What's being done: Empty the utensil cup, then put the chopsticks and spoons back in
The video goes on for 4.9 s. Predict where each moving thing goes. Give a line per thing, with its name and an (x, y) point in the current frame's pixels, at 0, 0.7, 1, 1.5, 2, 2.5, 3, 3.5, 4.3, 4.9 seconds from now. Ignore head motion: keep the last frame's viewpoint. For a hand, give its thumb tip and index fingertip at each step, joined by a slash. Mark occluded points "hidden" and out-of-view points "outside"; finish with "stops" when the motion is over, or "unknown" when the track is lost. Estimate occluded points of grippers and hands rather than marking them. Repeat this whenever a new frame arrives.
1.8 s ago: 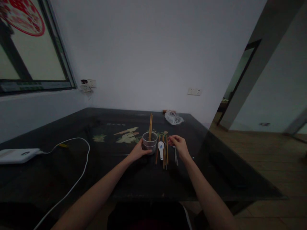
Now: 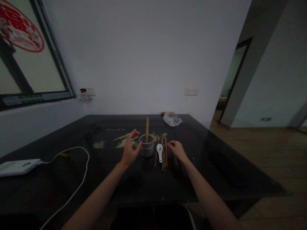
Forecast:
brown wooden chopsticks pair: (156, 156) (156, 156) (157, 151) (157, 151) (157, 148) (157, 147) (163, 146) (173, 142) (174, 146) (175, 146)
left hand: (141, 142)/(137, 130) (157, 159)/(154, 161) (158, 161)/(153, 162) (156, 160)/(152, 162) (157, 158)/(153, 161) (156, 157)/(153, 161) (161, 158)/(157, 162) (171, 156)/(167, 159) (171, 156)/(171, 153) (169, 159)/(169, 154)
right hand: (167, 144)/(167, 147) (168, 145)/(168, 148) (168, 146)/(167, 148) (168, 146)/(168, 148) (168, 145)/(168, 148) (168, 145)/(168, 148) (168, 145)/(168, 148) (171, 140)/(170, 145) stops

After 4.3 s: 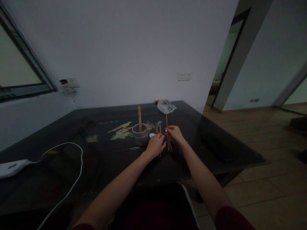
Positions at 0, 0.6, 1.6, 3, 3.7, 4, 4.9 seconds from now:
brown wooden chopsticks pair: (167, 132) (168, 132) (168, 132) (167, 127) (166, 125) (165, 123) (155, 130)
left hand: (166, 142)/(165, 140) (164, 145)/(164, 140) (166, 145)/(165, 142) (164, 135)/(163, 132) (165, 136)/(165, 137) (163, 135)/(164, 136) (152, 125)/(152, 124)
right hand: (165, 128)/(166, 130) (165, 129)/(165, 130) (167, 128)/(167, 129) (167, 123)/(168, 125) (166, 123)/(166, 124) (164, 125)/(165, 126) (153, 132)/(155, 135)

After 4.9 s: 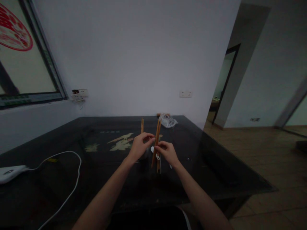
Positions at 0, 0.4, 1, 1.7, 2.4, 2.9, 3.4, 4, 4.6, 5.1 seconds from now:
brown wooden chopsticks pair: (156, 144) (149, 146) (149, 146) (149, 146) (131, 120) (137, 129) (137, 130) (138, 130) stops
left hand: (154, 139)/(154, 138) (150, 143)/(150, 144) (150, 147)/(150, 148) (150, 146)/(149, 147) (132, 120)/(131, 121) (139, 130)/(138, 132) (139, 132)/(138, 134) (140, 131)/(138, 133) (140, 134)/(138, 136) (140, 134)/(139, 136)
right hand: (154, 146)/(156, 149) (149, 151)/(149, 151) (149, 152)/(148, 152) (148, 152)/(148, 153) (146, 152)/(149, 141) (142, 155)/(144, 139) unknown

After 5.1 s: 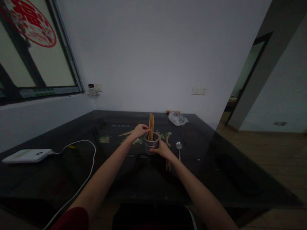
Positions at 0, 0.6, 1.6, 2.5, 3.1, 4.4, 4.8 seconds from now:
left hand: (151, 130)/(149, 132) (151, 130)/(149, 132) (152, 126)/(150, 128) (152, 126)/(150, 129) (152, 127)/(150, 129) (144, 138)/(147, 138) (144, 138)/(147, 137)

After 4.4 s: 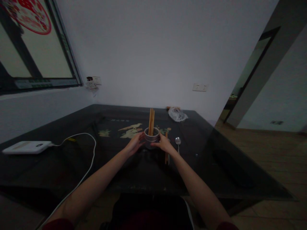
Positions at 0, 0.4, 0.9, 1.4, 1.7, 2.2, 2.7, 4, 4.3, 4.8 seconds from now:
white ceramic soup spoon: hidden hidden (164, 144) (164, 144) (163, 143) (163, 142) (162, 141) (172, 139) stops
left hand: (144, 133)/(147, 133) (144, 132)/(147, 132) (141, 132)/(142, 131) (160, 159)/(164, 160) (160, 159)/(163, 160) stops
right hand: (151, 145)/(154, 133) (153, 145)/(154, 133) (167, 136)/(167, 136) (164, 144)/(168, 144) (164, 146)/(167, 145) (163, 147)/(165, 143) (165, 146)/(164, 144) (173, 142)/(174, 140) (172, 142)/(174, 140) (173, 139)/(175, 139)

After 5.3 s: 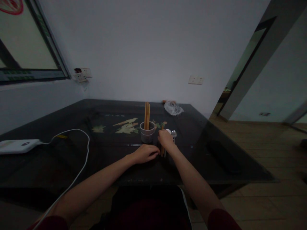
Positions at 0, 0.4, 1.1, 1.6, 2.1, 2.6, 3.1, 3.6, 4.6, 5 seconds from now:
brown wooden chopsticks pair: (163, 142) (163, 142) (161, 140) (160, 141) (161, 138) (159, 132) (159, 130) (161, 130) (156, 128) (155, 129)
left hand: (157, 154)/(160, 156) (157, 154)/(160, 156) (157, 154)/(160, 156) (157, 154)/(160, 156) (158, 148)/(159, 150) (160, 145)/(160, 144) (159, 144)/(159, 145) (159, 146)/(160, 145) (154, 144)/(156, 143) (154, 144)/(155, 143)
right hand: (159, 136)/(159, 135) (162, 136)/(161, 136) (159, 138)/(160, 135) (160, 135)/(159, 135) (160, 135)/(161, 132) (159, 131)/(159, 128) (159, 125)/(162, 121) (161, 123)/(160, 123) (153, 131)/(155, 131) (153, 132)/(155, 131)

